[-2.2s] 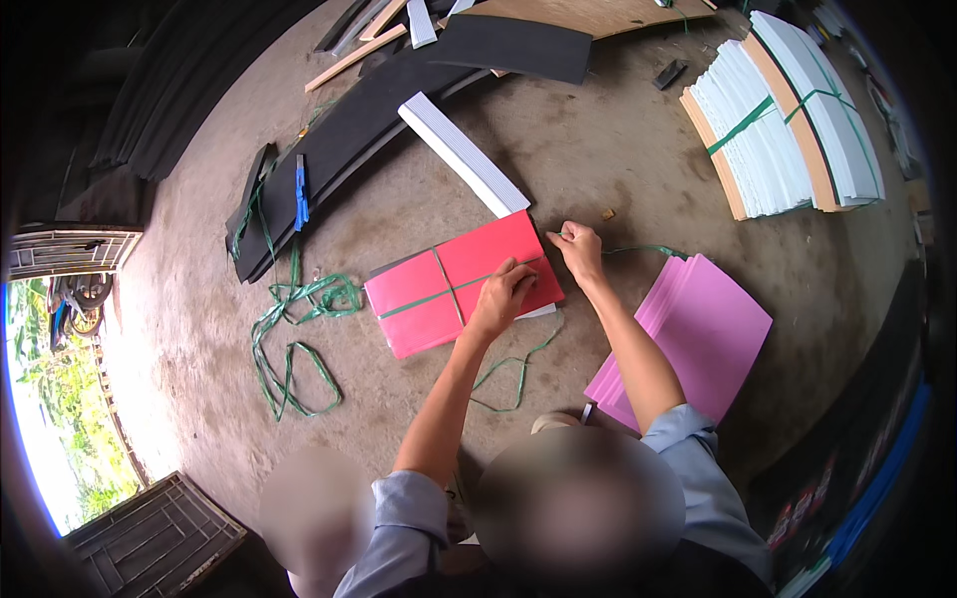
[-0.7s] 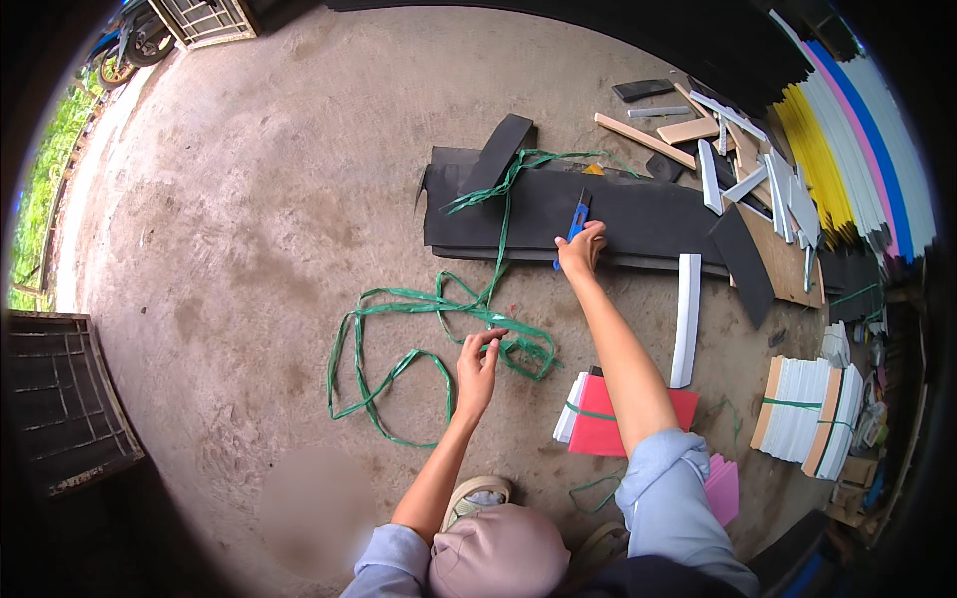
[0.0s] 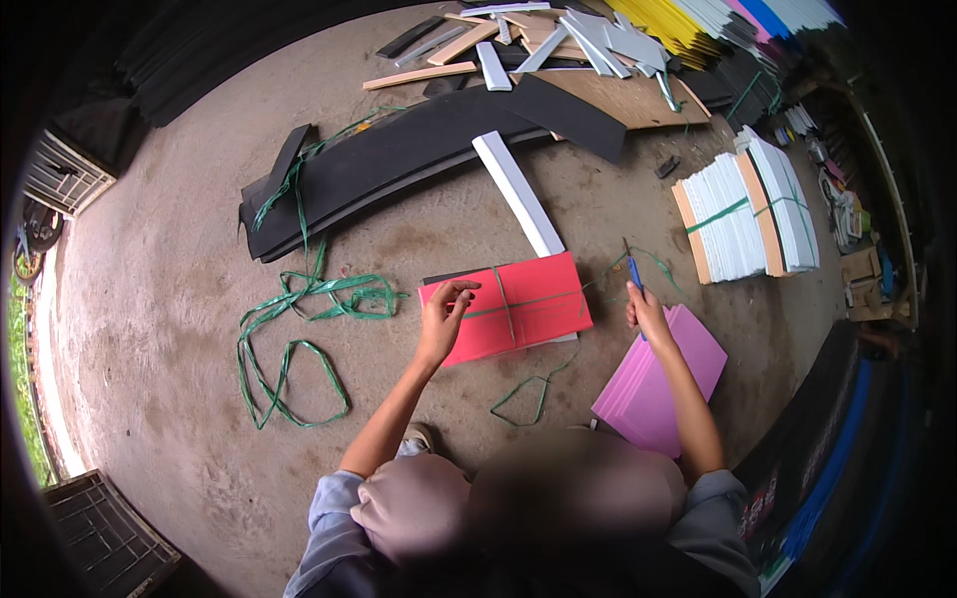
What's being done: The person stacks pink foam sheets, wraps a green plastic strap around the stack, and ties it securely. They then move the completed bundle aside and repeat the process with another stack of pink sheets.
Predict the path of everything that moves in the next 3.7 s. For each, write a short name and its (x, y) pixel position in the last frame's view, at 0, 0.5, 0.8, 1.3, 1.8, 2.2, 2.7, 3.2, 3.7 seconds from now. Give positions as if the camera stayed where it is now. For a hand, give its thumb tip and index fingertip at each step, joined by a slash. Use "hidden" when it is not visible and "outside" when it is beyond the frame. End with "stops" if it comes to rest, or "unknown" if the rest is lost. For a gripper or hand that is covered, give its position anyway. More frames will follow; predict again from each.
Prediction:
blue utility knife: (634, 274) (603, 288) (621, 285) (632, 347) (591, 324) (570, 331) (599, 316) (624, 166) (454, 209)
short green strap offcut: (650, 259) (650, 257) (656, 266) (618, 304) (621, 307) (613, 298) (612, 298) (401, 105) (400, 239)
left hand: (468, 293)/(475, 289) (522, 314)/(524, 306) (557, 281)/(558, 302) (568, 292)/(565, 308) (556, 309)/(549, 319) (556, 321)/(547, 330) (547, 294)/(546, 308) (212, 155)/(246, 138) (310, 276)/(318, 276)
right hand: (628, 281)/(629, 301) (579, 279)/(579, 281) (593, 277)/(594, 276) (622, 336)/(616, 344) (585, 338)/(593, 334) (566, 345)/(574, 343) (593, 328)/(603, 324) (618, 170)/(603, 179) (466, 227)/(469, 207)

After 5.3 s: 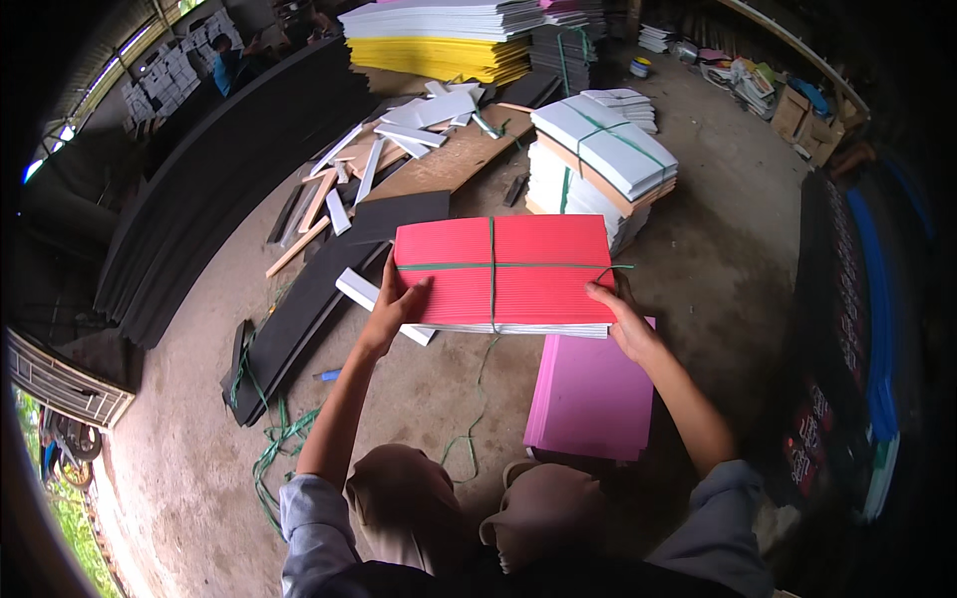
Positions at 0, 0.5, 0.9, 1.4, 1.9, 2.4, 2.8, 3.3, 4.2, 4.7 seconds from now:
tied red-topped foam bundle: (501, 271) (626, 112) (604, 123) stops
stack of pink foam sheets: (594, 392) (594, 392) (594, 392) (599, 382) (589, 369) (428, 320) (401, 352) (305, 401) (372, 419) (438, 383)
left hand: (424, 281)/(403, 247) (629, 150)/(590, 129) (600, 185)/(582, 163) (573, 369)/(537, 356) (568, 353)/(532, 353) (402, 358)/(376, 332) (394, 403)/(365, 381) (328, 464)/(306, 452) (362, 461)/(344, 452) (411, 405)/(385, 398)
right hand: (590, 288)/(594, 268) (664, 158)/(666, 168) (665, 190)/(666, 195) (623, 359)/(659, 338) (612, 343)/(648, 323) (477, 306)/(481, 268) (446, 364)/(438, 335) (337, 385)/(308, 322) (364, 396)/(375, 345) (450, 346)/(459, 331)

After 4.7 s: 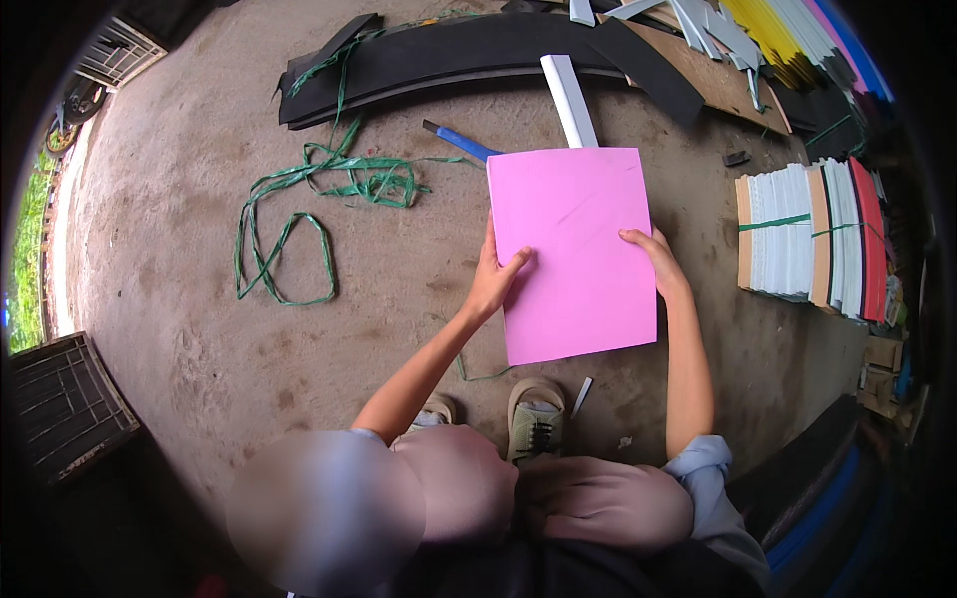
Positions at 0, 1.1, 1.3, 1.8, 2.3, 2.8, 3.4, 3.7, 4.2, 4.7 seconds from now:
long green plastic strap: (314, 194) (279, 215) (288, 231) (323, 241) (331, 233) (337, 246) stops
left hand: (530, 253)/(494, 216) (343, 293)/(334, 285) (372, 314)/(367, 304) (308, 307)/(300, 296) (374, 201)/(401, 190) (440, 271)/(451, 265) (452, 284)/(448, 263) (463, 247)/(455, 231) (462, 242)/(454, 230) (377, 215)/(384, 222)
right hand: (623, 234)/(624, 221) (383, 278)/(383, 275) (373, 212)/(368, 222) (617, 77)/(598, 86) (451, 293)/(460, 286) (460, 218)/(453, 206) (491, 193)/(485, 187) (468, 217)/(473, 209) (465, 216)/(465, 205) (513, 178)/(505, 185)

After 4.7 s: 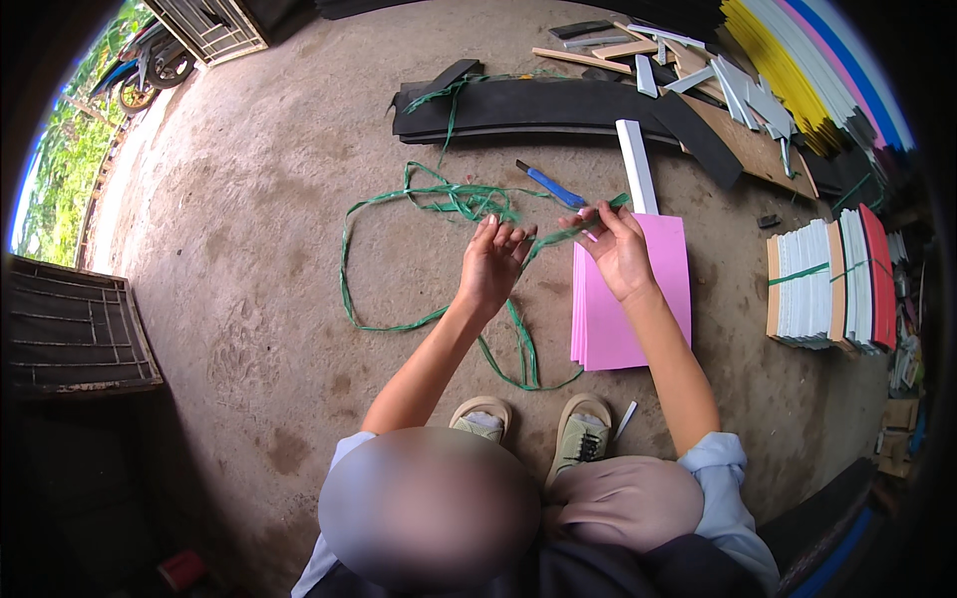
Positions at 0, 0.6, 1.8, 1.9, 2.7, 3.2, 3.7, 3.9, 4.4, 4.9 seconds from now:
long green plastic strap: (456, 236) (483, 266) (480, 224) (481, 224) (484, 220) (480, 209) (491, 209) (488, 209) (488, 213) (484, 234)
left hand: (493, 214)/(497, 221) (469, 263)/(447, 265) (332, 242)/(326, 261) (356, 252)/(348, 262) (529, 250)/(525, 247) (453, 235)/(451, 248) (541, 230)/(548, 240) (533, 220)/(540, 227) (527, 226)/(531, 233) (344, 239)/(351, 240)
right hand: (602, 202)/(596, 206) (687, 253)/(695, 242) (701, 225)/(702, 238) (704, 249)/(705, 261) (581, 254)/(582, 254) (648, 236)/(646, 237) (635, 252)/(625, 252) (629, 278)/(621, 274) (583, 252)/(593, 237) (724, 262)/(726, 262)

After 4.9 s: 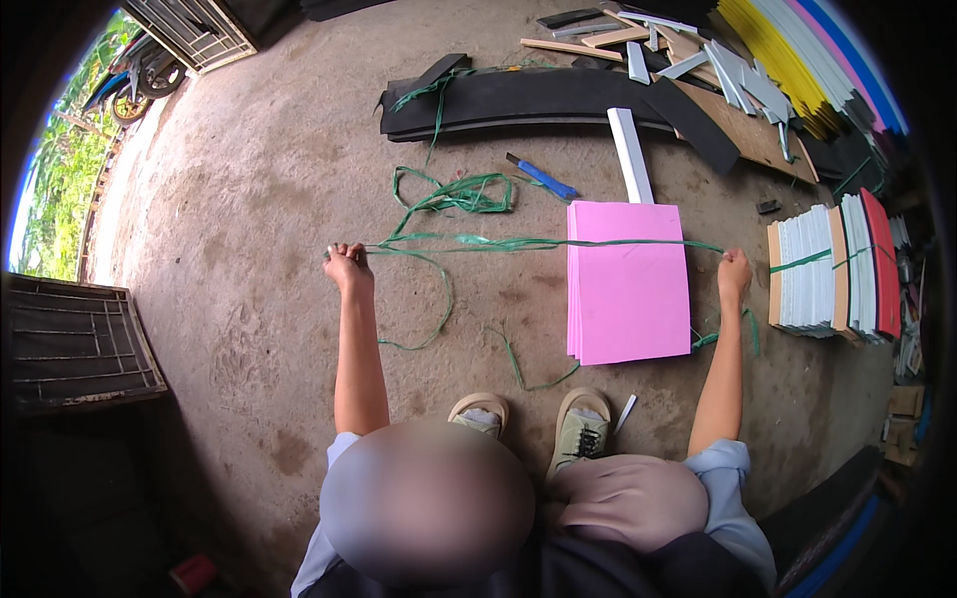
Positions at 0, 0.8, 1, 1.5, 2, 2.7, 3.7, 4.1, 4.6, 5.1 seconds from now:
long green plastic strap: (471, 232) (448, 259) (457, 249) (478, 225) (463, 225) (507, 247) (537, 185) (529, 197) (510, 205) (484, 226)
left hand: (334, 244)/(341, 244) (382, 262)/(394, 262) (354, 261)/(367, 262) (497, 241)/(484, 210) (559, 250)/(557, 243) (364, 229)/(369, 233) (559, 254)/(540, 213) (553, 240)/(553, 257) (306, 227)/(316, 240) (328, 235)/(342, 248)
right hand: (718, 250)/(720, 250) (543, 254)/(546, 251) (636, 210)/(637, 214) (675, 202)/(673, 205) (637, 231)/(636, 184) (733, 251)/(737, 254) (604, 192)/(601, 209) (608, 196)/(602, 193) (741, 204)/(736, 218) (580, 268)/(593, 210)

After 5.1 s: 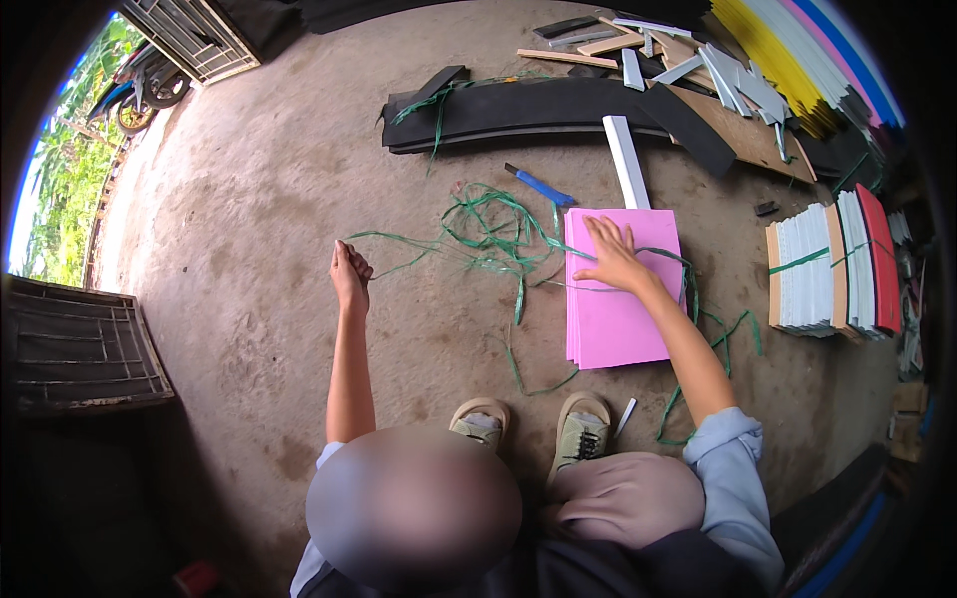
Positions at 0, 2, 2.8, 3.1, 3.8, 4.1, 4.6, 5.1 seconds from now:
long green plastic strap: (490, 232) (548, 219) (508, 207) (511, 224) (528, 199) (481, 138) (464, 234) (451, 265)
left hand: (337, 240)/(351, 253) (418, 181)/(430, 192) (381, 199)/(374, 220) (421, 199)/(414, 218) (325, 208)/(317, 223) (207, 171)/(208, 193) (295, 263)/(291, 276) (359, 277)/(324, 263)
right hand: (585, 273)/(597, 216) (751, 255)/(752, 258) (672, 142)/(669, 159) (712, 200)/(732, 182) (789, 175)/(779, 181) (774, 166)/(764, 172) (685, 165)/(684, 178) (610, 179)/(623, 168)

